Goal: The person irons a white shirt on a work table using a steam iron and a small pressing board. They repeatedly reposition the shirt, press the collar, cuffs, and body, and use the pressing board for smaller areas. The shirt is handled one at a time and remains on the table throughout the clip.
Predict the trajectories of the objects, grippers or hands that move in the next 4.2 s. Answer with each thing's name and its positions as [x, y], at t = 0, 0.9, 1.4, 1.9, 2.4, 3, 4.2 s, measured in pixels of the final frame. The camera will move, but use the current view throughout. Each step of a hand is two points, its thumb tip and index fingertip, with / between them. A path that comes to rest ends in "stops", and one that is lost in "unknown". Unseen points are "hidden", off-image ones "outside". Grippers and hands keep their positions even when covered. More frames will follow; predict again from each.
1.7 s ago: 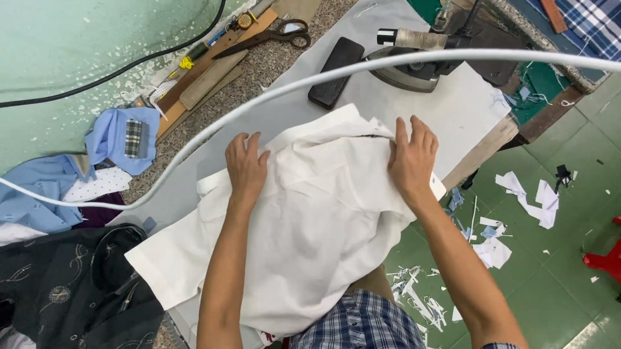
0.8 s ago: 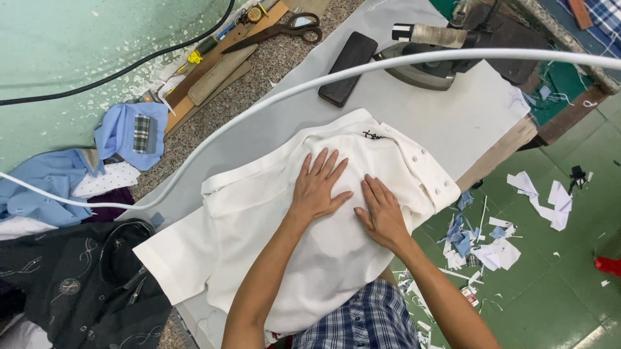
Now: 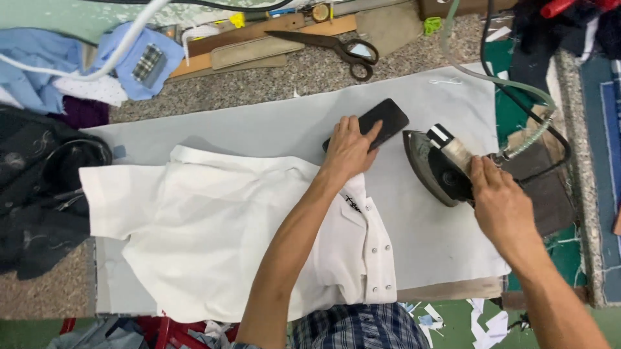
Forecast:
white short-sleeved shirt: [247, 233] [247, 233] [247, 233] [247, 233] [247, 233] [247, 233] [259, 227]
steam iron: [451, 170] [277, 252] [285, 238] [302, 236] [354, 243] [453, 235] [448, 225]
small black pressing board: [369, 129] [245, 296] [252, 290] [257, 286] [258, 286] [366, 155] [406, 156]
left hand: [377, 150]/[380, 123] [268, 300]/[264, 281] [267, 298]/[266, 281] [269, 299]/[270, 281] [268, 298]/[269, 279] [367, 176]/[377, 155] [252, 300]/[234, 278]
right hand: [473, 189]/[476, 157] [248, 246]/[276, 227] [252, 239]/[273, 221] [279, 249]/[293, 231] [322, 244]/[338, 226] [434, 221]/[454, 214] [332, 209]/[341, 204]

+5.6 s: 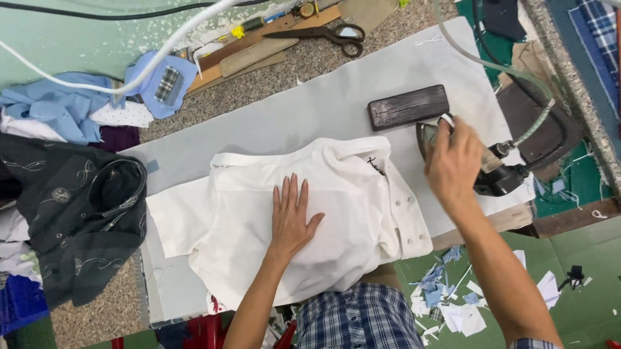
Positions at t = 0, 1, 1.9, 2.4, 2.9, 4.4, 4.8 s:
white short-sleeved shirt: [296, 215] [281, 218] stops
steam iron: [466, 160] [464, 193] [325, 192] [323, 192] [326, 189] [348, 224] [349, 219]
small black pressing board: [408, 108] [323, 202] [292, 251] [294, 250] [294, 249] [266, 222] [264, 225]
left hand: [325, 211]/[308, 179] [341, 212]/[337, 189] [310, 259]/[301, 239] [311, 259]/[304, 242] [311, 259]/[304, 241] [277, 239]/[281, 220] [275, 240]/[277, 224]
right hand: [429, 146]/[436, 129] [454, 182]/[462, 168] [291, 209]/[303, 188] [291, 209]/[299, 192] [297, 208]/[303, 189] [312, 220]/[331, 209] [316, 218]/[334, 207]

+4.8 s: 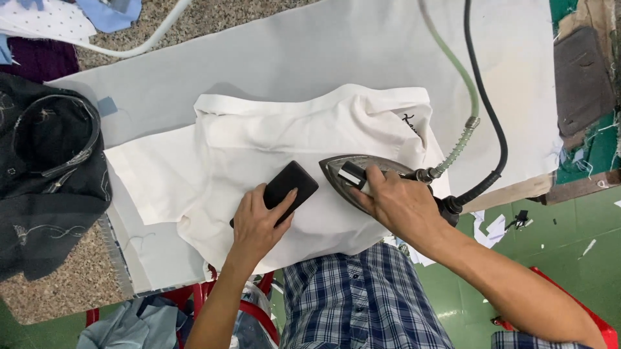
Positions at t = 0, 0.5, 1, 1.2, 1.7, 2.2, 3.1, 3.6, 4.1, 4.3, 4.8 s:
white short-sleeved shirt: [286, 174] [286, 174] [286, 174] [286, 174] [296, 176] [294, 181] [303, 153] [303, 157] [304, 157] [299, 158] [298, 156]
steam iron: [380, 189] [450, 212] [501, 179] [495, 153] [502, 127] stops
small black pressing board: [279, 194] [309, 193] [470, 84] [484, 82] [488, 54] stops
left hand: [291, 210]/[296, 193] [321, 209]/[329, 192] [476, 104]/[499, 84] [463, 90]/[483, 78] [326, 111]/[313, 101] [296, 96]/[284, 89] [260, 193]/[261, 170] [209, 204]/[208, 191] [339, 169]/[340, 132] [344, 174]/[339, 130] [355, 184]/[347, 133]
right hand: [354, 193]/[375, 179] [445, 207]/[455, 196] [514, 170]/[528, 160] [505, 142]/[519, 136] [411, 180]/[432, 148] [450, 178]/[453, 173] [358, 231]/[369, 216] [345, 262]/[349, 257] [389, 180]/[403, 149] [405, 139]/[400, 128] [354, 190]/[381, 163]

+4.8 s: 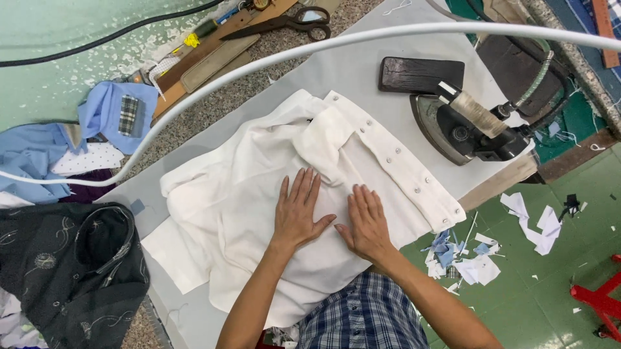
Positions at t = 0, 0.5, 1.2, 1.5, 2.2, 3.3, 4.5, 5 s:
steam iron: [464, 126] [464, 126] [456, 129] [459, 145] [345, 216] [366, 212] [394, 247] [400, 222]
left hand: [336, 214]/[317, 174] [342, 216]/[324, 178] [361, 277]/[353, 242] [336, 221]/[317, 183] [303, 210]/[292, 157] [303, 205]/[299, 162] [301, 195]/[297, 161] [320, 233]/[300, 184]
right hand: [339, 220]/[354, 190] [339, 218]/[350, 188] [469, 129]/[478, 116] [444, 142]/[457, 122] [311, 207]/[332, 204] [336, 212]/[353, 201] [372, 265]/[384, 247] [372, 231]/[392, 212]

